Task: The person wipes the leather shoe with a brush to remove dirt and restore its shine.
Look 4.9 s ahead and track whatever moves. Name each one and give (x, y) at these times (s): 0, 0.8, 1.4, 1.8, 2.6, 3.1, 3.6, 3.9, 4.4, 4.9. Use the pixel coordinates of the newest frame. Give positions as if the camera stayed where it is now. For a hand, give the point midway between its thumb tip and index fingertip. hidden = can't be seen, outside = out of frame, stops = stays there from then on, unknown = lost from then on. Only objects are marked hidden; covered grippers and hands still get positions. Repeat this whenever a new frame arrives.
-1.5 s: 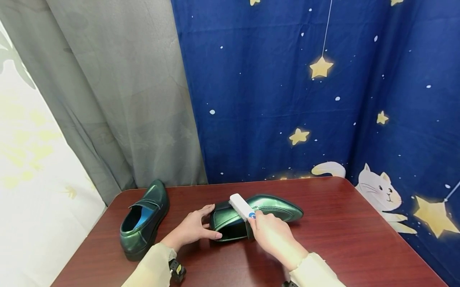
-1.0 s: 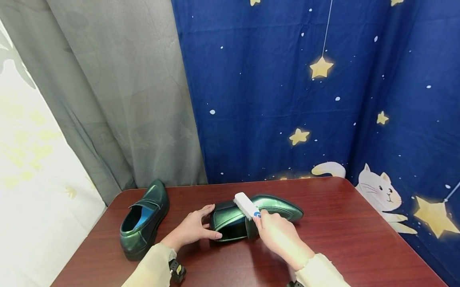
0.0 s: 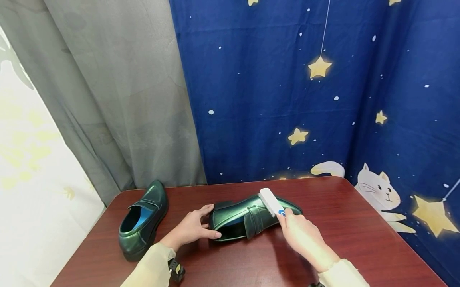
white and blue shoe brush: (275, 205) (290, 208) (300, 211) (303, 212) (301, 211) (296, 209) (289, 208) (282, 206) (273, 206) (264, 207)
right hand: (279, 220) (295, 225) (304, 228) (307, 230) (305, 228) (299, 226) (292, 223) (286, 221) (277, 220) (267, 220)

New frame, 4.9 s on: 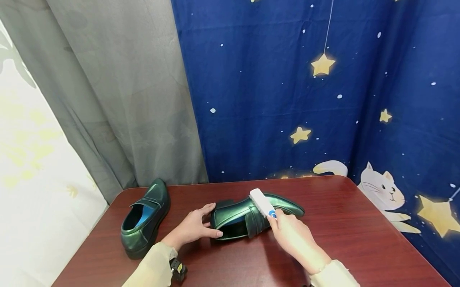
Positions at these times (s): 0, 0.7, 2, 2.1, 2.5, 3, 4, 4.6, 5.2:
green leather loafer: (256, 215) (256, 215) (256, 215) (256, 215) (256, 215) (256, 213) (255, 210) (256, 204) (255, 202)
white and blue shoe brush: (265, 206) (253, 207) (228, 217) (227, 218) (225, 219) (228, 218) (236, 215) (246, 214) (257, 214)
left hand: (214, 217) (214, 218) (215, 219) (216, 219) (216, 219) (216, 217) (216, 210) (218, 202) (222, 205)
right hand: (269, 220) (258, 222) (233, 231) (232, 232) (231, 233) (233, 233) (241, 229) (252, 229) (262, 229)

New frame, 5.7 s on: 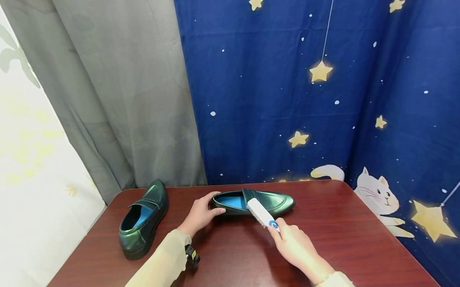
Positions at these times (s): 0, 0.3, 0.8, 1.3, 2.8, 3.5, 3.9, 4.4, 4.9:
green leather loafer: (252, 203) (253, 203) (254, 203) (253, 202) (252, 191) stops
white and blue shoe brush: (264, 216) (272, 217) (280, 220) (288, 221) (294, 223) (294, 223) (292, 224) (288, 224) (281, 227)
left hand: (219, 202) (219, 200) (219, 197) (219, 195) (221, 184) (217, 189) (208, 198) (186, 209) (155, 214)
right hand: (268, 230) (276, 231) (283, 234) (291, 234) (299, 236) (298, 237) (296, 239) (292, 239) (284, 242)

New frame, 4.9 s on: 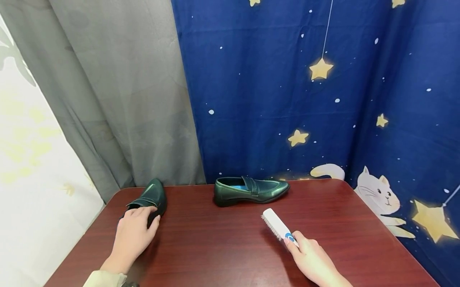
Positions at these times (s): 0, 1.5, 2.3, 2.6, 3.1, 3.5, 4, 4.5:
green leather loafer: (143, 215) (147, 223) (164, 233) (169, 238) (190, 240) (208, 240) (230, 238) (247, 232)
white and blue shoe brush: (280, 227) (273, 229) (274, 224) (273, 224) (272, 222) (275, 223) (276, 222) (271, 221)
left hand: (152, 214) (126, 244) (125, 248) (122, 250) (144, 247) (164, 245) (188, 240) (209, 230)
right hand: (283, 242) (276, 245) (277, 239) (276, 239) (275, 238) (277, 238) (279, 237) (274, 238)

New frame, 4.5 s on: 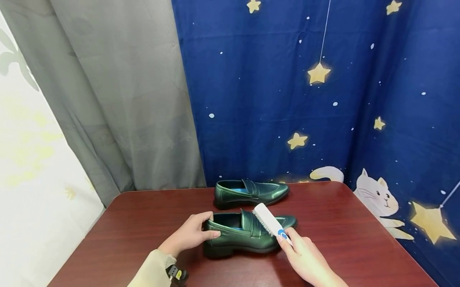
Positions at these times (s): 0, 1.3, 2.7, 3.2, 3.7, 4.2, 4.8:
green leather loafer: (247, 234) (250, 223) stops
white and blue shoe brush: (272, 223) (245, 224) (222, 221) (227, 222) (239, 221) (254, 223) (273, 224)
left hand: (210, 232) (215, 222) stops
right hand: (275, 240) (247, 239) (226, 235) (233, 237) (242, 236) (258, 239) (276, 240)

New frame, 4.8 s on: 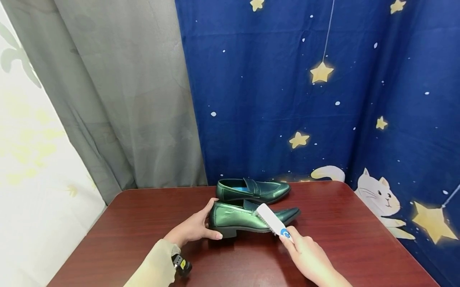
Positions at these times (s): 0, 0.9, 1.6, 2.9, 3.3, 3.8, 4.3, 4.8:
white and blue shoe brush: (275, 222) (296, 215) (302, 212) (302, 212) (301, 216) (296, 218) (287, 221) (272, 222)
right hand: (277, 239) (298, 230) (306, 227) (306, 227) (303, 232) (297, 235) (288, 238) (272, 240)

